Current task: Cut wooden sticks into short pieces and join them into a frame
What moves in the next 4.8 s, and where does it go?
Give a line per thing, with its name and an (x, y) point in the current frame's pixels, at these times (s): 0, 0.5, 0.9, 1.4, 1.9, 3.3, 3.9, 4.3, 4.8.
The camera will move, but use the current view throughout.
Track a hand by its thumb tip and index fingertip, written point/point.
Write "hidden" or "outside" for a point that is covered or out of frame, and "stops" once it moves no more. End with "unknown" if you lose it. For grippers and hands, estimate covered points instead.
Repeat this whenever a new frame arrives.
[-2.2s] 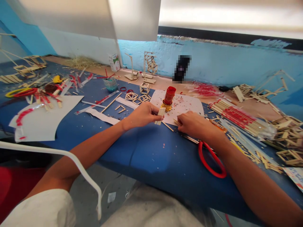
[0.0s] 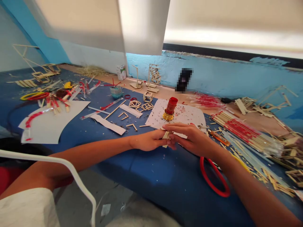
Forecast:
bundle of short wooden sticks: (166, 139) (162, 126) (163, 131) (156, 119) (157, 117) (165, 132) (132, 107) (128, 103) (165, 127)
short wooden stick: (171, 138) (171, 138) (168, 136) (165, 134) (172, 128) hidden hidden hidden hidden
short wooden stick: (144, 126) (144, 126) (144, 126) (144, 126) (144, 126) (144, 126) (145, 126) (144, 125) (216, 133)
left hand: (178, 145)/(173, 148) (170, 125)/(170, 126) (173, 130)/(173, 132) (164, 117)/(165, 118) (161, 117)/(163, 118) (173, 137)/(173, 141) (141, 106)/(141, 106) (136, 104)/(136, 106) (158, 130)/(164, 129)
right hand: (172, 133)/(163, 127) (182, 137)/(183, 140) (174, 130)/(176, 129) (169, 133)/(171, 136) (171, 130)/(173, 132) (167, 129)/(166, 127) (150, 128)/(148, 128) (145, 125)/(146, 128) (212, 148)/(210, 149)

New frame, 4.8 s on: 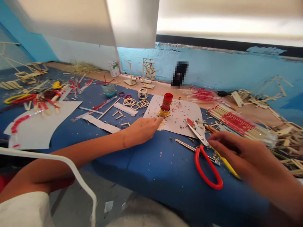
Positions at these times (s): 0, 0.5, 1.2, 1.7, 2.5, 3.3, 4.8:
short wooden stick: (211, 129) (209, 143) (205, 166) (188, 137) (188, 136) (178, 116) (183, 126)
long wooden stick: hidden (262, 189) (262, 189) (262, 189) (262, 189) (257, 189) (197, 149)
left hand: (153, 128)/(160, 127) (168, 134)/(168, 124) (186, 167)/(198, 171) (178, 139)/(181, 142) (178, 137)/(187, 138) (180, 123)/(176, 125) (188, 133)/(193, 130)

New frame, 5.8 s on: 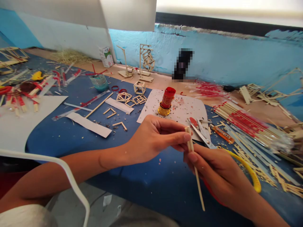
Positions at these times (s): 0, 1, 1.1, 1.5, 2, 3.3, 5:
short wooden stick: (188, 139) (185, 127) (191, 130) hidden hidden hidden hidden
long wooden stick: (196, 169) (185, 151) (188, 154) (212, 179) (224, 196) (237, 136) (127, 172)
scissors with red and yellow handles: (210, 145) (210, 145) (210, 145) (210, 145) (210, 145) (209, 144) (233, 197)
left hand: (200, 138)/(196, 136) (198, 125)/(199, 123) (207, 128)/(205, 128) (271, 161)/(236, 166) unknown
right hand: (187, 157)/(191, 171) (201, 145)/(197, 145) (207, 143)/(204, 137) (241, 142)/(232, 134) (274, 168)/(254, 158) (221, 172)/(228, 161) outside/(219, 193)

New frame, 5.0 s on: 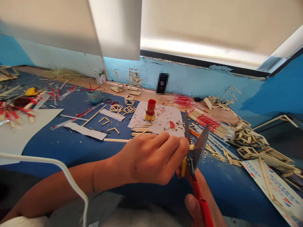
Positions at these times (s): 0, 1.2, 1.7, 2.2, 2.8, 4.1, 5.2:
long wooden stick: (124, 141) (128, 134) (123, 134) (122, 128) (112, 120) (118, 134) (105, 143)
scissors with red and yellow handles: (190, 164) (192, 159) (186, 153) (188, 152) (182, 141) (181, 141) (193, 156)
left hand: (183, 150)/(182, 143) (185, 138)/(185, 136) (176, 134)/(174, 138) (179, 128)/(174, 130) (171, 129)/(167, 126) (170, 132)/(163, 136) (171, 128)/(167, 129)
right hand: (182, 193)/(181, 161) (181, 172)/(180, 174) (176, 168)/(175, 172) (178, 162)/(181, 175) (190, 146)/(193, 146) (181, 139)/(185, 137) (166, 162)/(167, 148)

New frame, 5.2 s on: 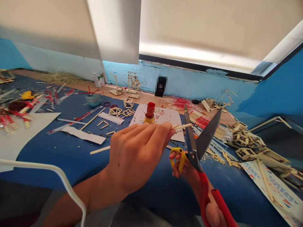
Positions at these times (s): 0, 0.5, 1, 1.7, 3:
long wooden stick: (107, 148) (111, 153) (112, 155) (113, 140) (117, 135)
scissors with red and yellow handles: (194, 159) (191, 159) (187, 158) (184, 154) (188, 153)
left hand: (172, 132)/(168, 133) (181, 143)/(177, 143) (180, 145)/(174, 145) (167, 131)/(168, 136) (174, 136)/(169, 143)

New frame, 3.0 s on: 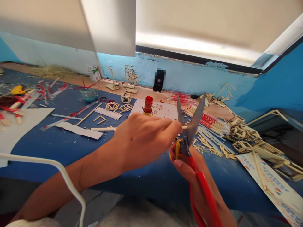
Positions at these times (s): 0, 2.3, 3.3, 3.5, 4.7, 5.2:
long wooden stick: (112, 129) (109, 133) (104, 132) (104, 130) (111, 119) (118, 122)
scissors with red and yellow handles: (185, 146) (179, 146) (179, 144) (179, 144) (180, 136) (178, 134)
left hand: (171, 129)/(166, 137) (169, 135)/(173, 125) (166, 129)/(169, 127) (168, 125)/(169, 125) (166, 129)/(165, 127) (169, 131)/(161, 136)
right hand: (175, 159)/(173, 147) (169, 155)/(169, 161) unknown

